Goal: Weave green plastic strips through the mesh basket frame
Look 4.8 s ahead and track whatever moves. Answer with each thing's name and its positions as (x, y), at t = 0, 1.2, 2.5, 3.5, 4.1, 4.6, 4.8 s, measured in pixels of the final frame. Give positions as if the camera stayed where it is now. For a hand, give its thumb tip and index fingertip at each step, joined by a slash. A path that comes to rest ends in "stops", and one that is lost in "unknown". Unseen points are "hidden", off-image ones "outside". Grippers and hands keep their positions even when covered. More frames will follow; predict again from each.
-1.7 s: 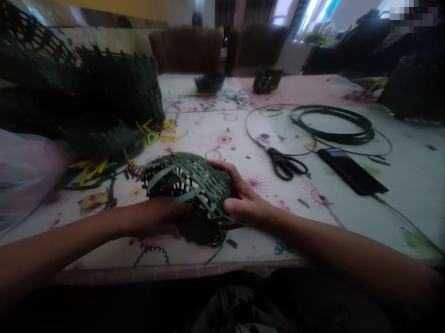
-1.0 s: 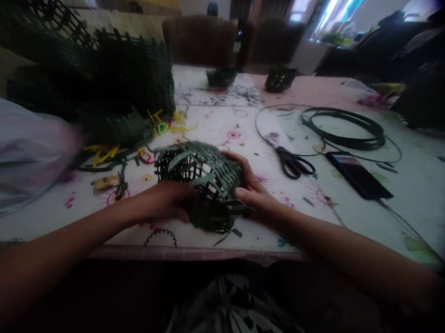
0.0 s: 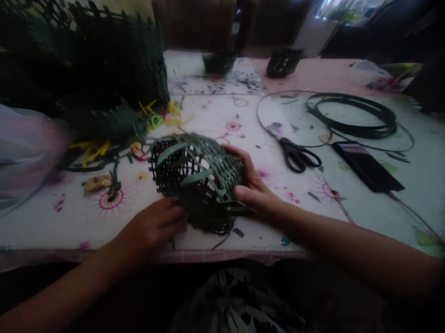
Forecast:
small dark green woven basket with loose strip ends: (198, 181) (228, 142) (211, 150) (229, 153) (234, 149) (249, 143) (244, 147)
right hand: (233, 193)/(222, 148) (269, 138)/(263, 117) (235, 153)/(232, 143) (232, 170)/(243, 123) (229, 173)/(249, 117) (248, 166)/(265, 107) (246, 166)/(262, 111)

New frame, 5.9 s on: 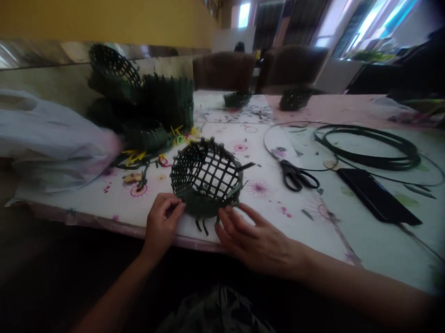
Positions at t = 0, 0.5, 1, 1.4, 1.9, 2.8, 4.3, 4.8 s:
small dark green woven basket with loose strip ends: (207, 179) (203, 182) (208, 180) (206, 182) (213, 179) (209, 179) (198, 183) (191, 182)
left hand: (183, 203)/(182, 206) (181, 210)/(182, 213) (181, 216)/(186, 214) (183, 213)/(182, 220) (178, 217)/(178, 218) (183, 208)/(186, 209) (184, 202)/(175, 207) (181, 203)/(174, 203)
right hand: (230, 240)/(215, 229) (230, 239)/(219, 232) (228, 239)/(220, 230) (229, 238)/(220, 231) (228, 238)/(222, 233) (227, 235)/(220, 231) (219, 245)/(213, 238) (230, 246)/(228, 244)

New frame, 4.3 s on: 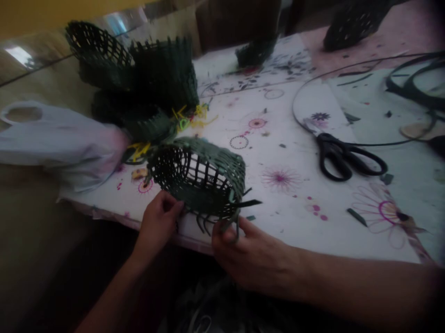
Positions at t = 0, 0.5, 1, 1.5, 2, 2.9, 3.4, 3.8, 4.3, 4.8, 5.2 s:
small dark green woven basket with loose strip ends: (198, 179) (192, 176) (192, 187) (194, 195) (196, 195) (200, 197) (201, 196) (200, 194) stops
left hand: (184, 201)/(176, 206) (183, 201)/(174, 202) (178, 206)/(168, 205) (175, 208)/(167, 207) (175, 208)/(171, 206) (175, 208)/(168, 213) (177, 206)/(171, 211) (178, 203)/(172, 207) stops
right hand: (222, 253)/(216, 243) (229, 264)/(230, 257) (211, 228)/(204, 151) (205, 241)/(196, 162) (203, 240)/(196, 164) (207, 242)/(202, 168) (204, 241)/(201, 168) (205, 238)/(201, 167) (207, 239)/(203, 167) (209, 239)/(207, 166) (208, 239)/(204, 165)

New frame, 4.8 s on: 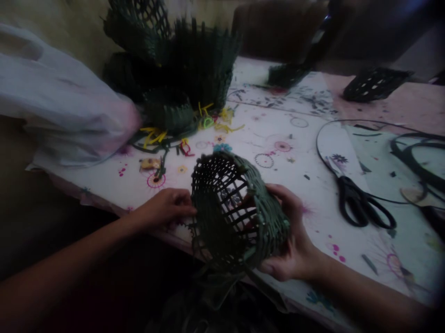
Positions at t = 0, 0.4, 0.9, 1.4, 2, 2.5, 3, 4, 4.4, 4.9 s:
small dark green woven basket with loose strip ends: (238, 211) (238, 211) (241, 208) (241, 208) (243, 202) (242, 199) (242, 205) stops
left hand: (198, 211)/(187, 212) (198, 212)/(188, 210) (197, 214)/(192, 209) (198, 213)/(190, 211) (194, 213)/(193, 210) (197, 207)/(200, 208) (200, 209)/(193, 211) (190, 208)/(205, 205) (194, 206)/(204, 206) (199, 201)/(209, 205)
right hand: (250, 268)/(269, 189) (249, 268)/(269, 189) (252, 263)/(270, 187) (255, 266)/(270, 186) (261, 252)/(280, 181) (266, 251)/(281, 177) (263, 257)/(278, 182) (259, 266)/(285, 186) (264, 263)/(283, 184) (266, 262)/(281, 183)

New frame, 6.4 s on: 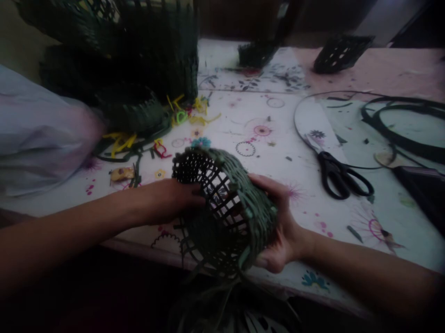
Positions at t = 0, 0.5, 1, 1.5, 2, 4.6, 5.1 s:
small dark green woven basket with loose strip ends: (223, 209) (224, 209) (222, 213) (226, 209) (229, 208) (251, 292) (259, 305)
right hand: (248, 273)/(257, 181) (248, 275)/(256, 180) (248, 272)/(255, 182) (253, 266)/(264, 182) (261, 273)/(289, 184) unknown

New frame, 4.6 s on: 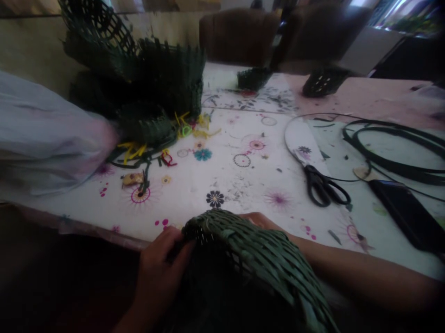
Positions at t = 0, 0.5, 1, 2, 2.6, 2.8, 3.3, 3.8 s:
small dark green woven basket with loose strip ends: (243, 280) (250, 291) (265, 306) outside stops
left hand: (194, 240)/(186, 251) (192, 243)/(190, 248) (204, 246)/(201, 249) (198, 274)/(195, 274) (206, 271)/(196, 278) (205, 269)/(200, 263) (208, 267)/(201, 272) (205, 266)/(206, 255)

